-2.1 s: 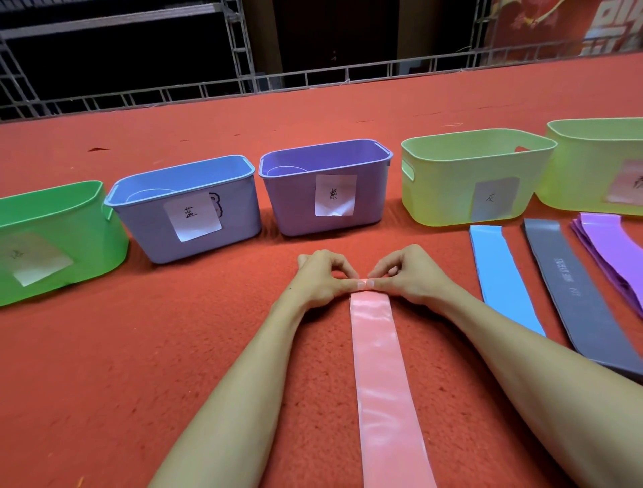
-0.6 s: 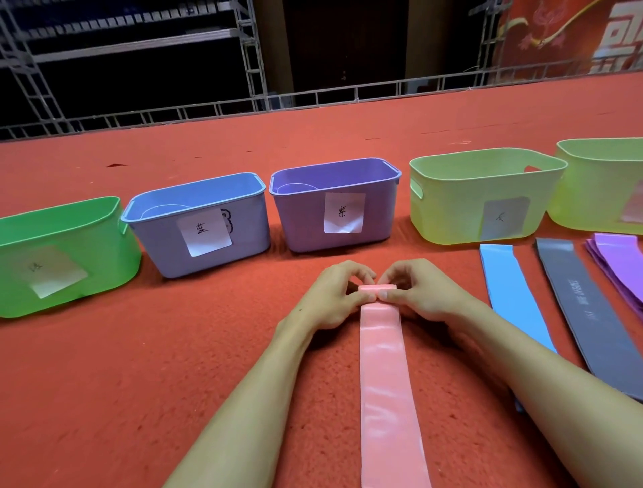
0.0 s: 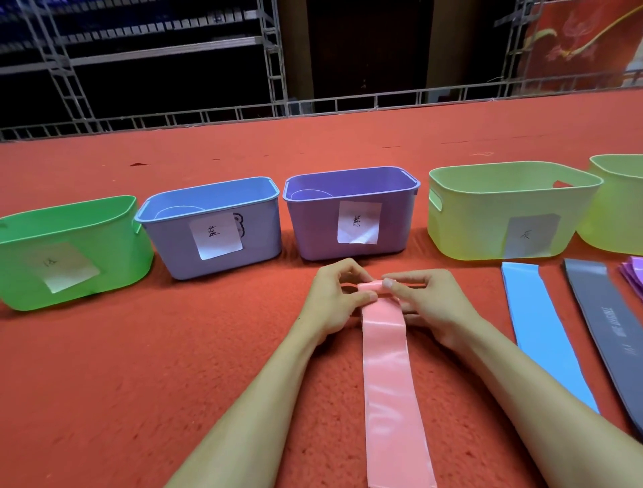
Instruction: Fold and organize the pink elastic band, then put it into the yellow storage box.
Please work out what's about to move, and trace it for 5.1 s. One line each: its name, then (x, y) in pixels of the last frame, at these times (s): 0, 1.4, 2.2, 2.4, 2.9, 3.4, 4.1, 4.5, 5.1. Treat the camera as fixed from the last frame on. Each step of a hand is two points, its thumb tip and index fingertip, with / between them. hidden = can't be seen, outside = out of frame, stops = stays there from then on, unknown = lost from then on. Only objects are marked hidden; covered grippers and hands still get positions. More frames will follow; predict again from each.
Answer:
pink elastic band: (389, 382) (387, 360) (386, 358) (386, 359) (389, 351) (389, 347) (386, 337) (391, 336) (393, 327)
left hand: (373, 297)/(369, 287) (379, 283)/(379, 267) (376, 293)/(379, 273) (377, 293)/(381, 274) (379, 279)/(381, 266) (381, 279)/(386, 270) (381, 291)/(384, 270) (388, 290)/(387, 272) (378, 274)/(388, 271)
right hand: (379, 283)/(376, 277) (383, 285)/(385, 261) (382, 276)/(381, 271) (384, 278)/(383, 273) (387, 286)/(388, 271) (388, 291)/(388, 271) (385, 276)/(385, 265) (386, 278)/(385, 268) (390, 287)/(388, 263)

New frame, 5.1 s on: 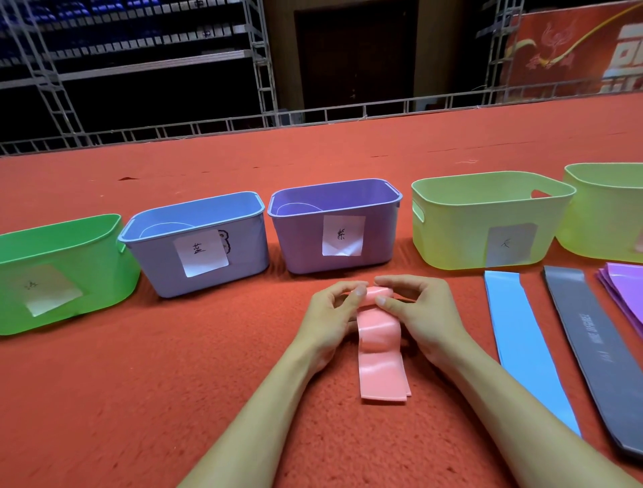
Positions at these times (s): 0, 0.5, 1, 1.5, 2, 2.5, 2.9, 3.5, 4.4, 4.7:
pink elastic band: (380, 342) (374, 334) (373, 334) (377, 332) (378, 329) (373, 327) (371, 328) (374, 326) stops
left hand: (364, 289)/(373, 285) (366, 293)/(367, 280) (366, 299)/(367, 283) (367, 293)/(371, 285) (363, 291)/(369, 285) (364, 297)/(366, 281) (364, 304)/(368, 284) (369, 298)/(368, 283) (368, 302)/(367, 286) (371, 309)/(370, 290)
right hand: (375, 302)/(373, 278) (373, 299)/(373, 274) (371, 287)/(370, 277) (375, 292)/(373, 279) (379, 298)/(374, 277) (373, 298)/(372, 276) (373, 287)/(370, 284) (375, 302)/(373, 286) (377, 314)/(373, 282) (373, 292)/(375, 281)

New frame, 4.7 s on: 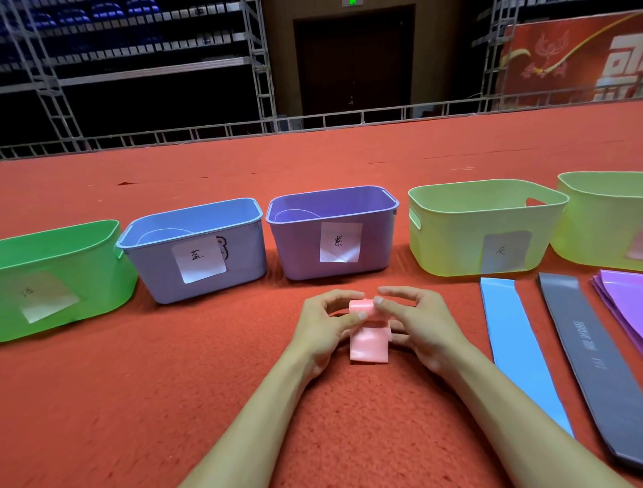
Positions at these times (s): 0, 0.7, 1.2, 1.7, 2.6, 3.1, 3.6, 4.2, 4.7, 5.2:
pink elastic band: (369, 329) (371, 325) (371, 322) (366, 311) (373, 307) (368, 302) (365, 301) (361, 301) (363, 304) (364, 313)
left hand: (369, 316)/(367, 297) (367, 309)/(368, 296) (369, 312)/(369, 301) (367, 321)/(362, 296) (364, 308)/(365, 294) (363, 307)/(362, 292) (366, 314)/(361, 292) (362, 316)/(358, 293) (361, 322)/(358, 297) (358, 328)/(354, 305)
right hand: (371, 299)/(372, 289) (367, 321)/(374, 292) (371, 323)/(376, 286) (369, 306)/(370, 286) (366, 317)/(373, 298) (366, 319)/(372, 291) (364, 316)/(369, 289) (364, 317)/(361, 287) (364, 319)/(367, 295) (367, 328)/(369, 303)

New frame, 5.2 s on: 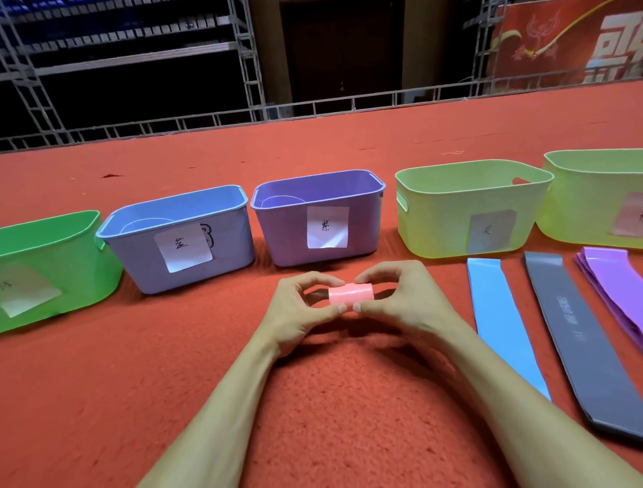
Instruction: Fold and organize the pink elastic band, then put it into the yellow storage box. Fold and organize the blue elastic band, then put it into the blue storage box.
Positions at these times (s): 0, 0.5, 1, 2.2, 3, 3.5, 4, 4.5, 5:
pink elastic band: (351, 295) (359, 308) (425, 305) outside (627, 172) hidden hidden hidden hidden
blue elastic band: (503, 326) (503, 326) (503, 326) (503, 326) (503, 326) (503, 326) (503, 326) (506, 353) (507, 352)
left hand: (345, 310)/(341, 287) (354, 325)/(351, 300) (416, 324)/(417, 295) outside (613, 184)/(617, 168) (584, 187)/(587, 182) (500, 347)/(489, 329) (498, 351)/(489, 325) (499, 353)/(491, 324)
right hand: (354, 309)/(355, 285) (361, 322)/(361, 297) (430, 329)/(436, 302) outside (632, 183)/(633, 167) outside (540, 297)/(554, 290) (488, 270)/(504, 265) (495, 265)/(502, 260)

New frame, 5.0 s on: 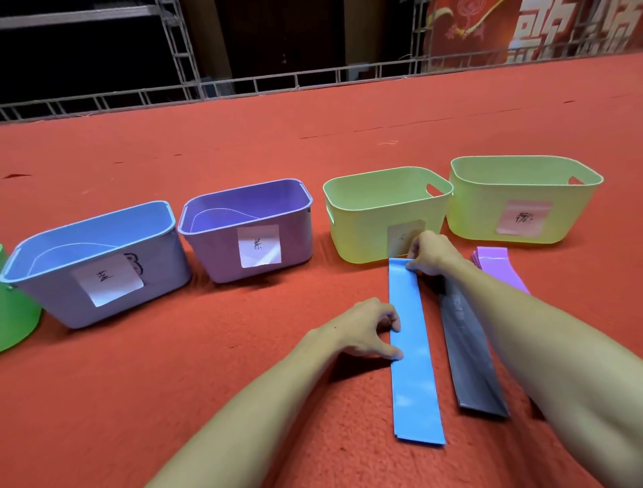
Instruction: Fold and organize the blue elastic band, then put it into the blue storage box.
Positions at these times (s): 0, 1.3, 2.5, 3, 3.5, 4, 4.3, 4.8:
blue elastic band: (412, 346) (344, 358) (307, 410) (307, 421) (309, 405) stops
left hand: (402, 351)/(398, 326) (319, 466)/(329, 388) (281, 475)/(285, 430) (272, 310)/(274, 297) (276, 307)/(279, 306) (278, 313)/(281, 311) (278, 304)/(274, 316) (281, 313)/(281, 313)
right hand: (407, 267)/(412, 263) (333, 245)/(332, 239) (290, 317)/(293, 308) (290, 314)/(294, 307) (289, 311)/(291, 302) (294, 311)/(288, 312) stops

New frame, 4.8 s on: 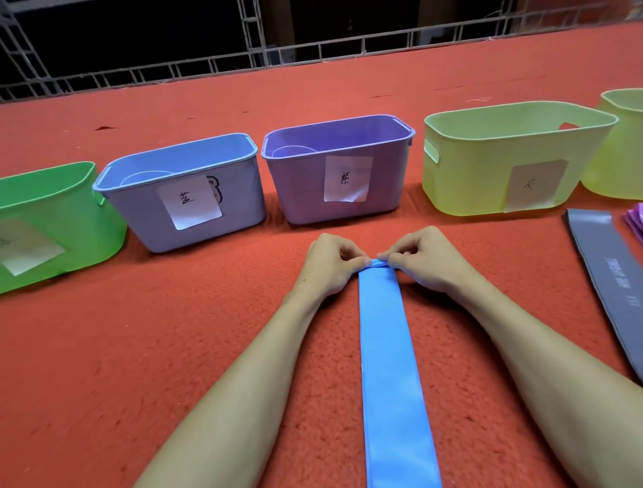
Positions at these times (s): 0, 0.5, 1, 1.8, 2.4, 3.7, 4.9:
blue elastic band: (390, 372) (390, 372) (390, 372) (390, 373) (388, 371) (391, 371) (384, 339)
left hand: (369, 259)/(369, 259) (370, 263)/(371, 261) (370, 269)/(369, 265) (369, 268)/(368, 269) (379, 272)/(376, 268) (372, 287)/(375, 280) (360, 268)/(352, 254)
right hand: (385, 257)/(378, 262) (382, 258)/(378, 252) (381, 264)/(377, 260) (379, 272)/(374, 267) (375, 265)/(375, 266) (378, 278)/(383, 280) (369, 255)/(368, 243)

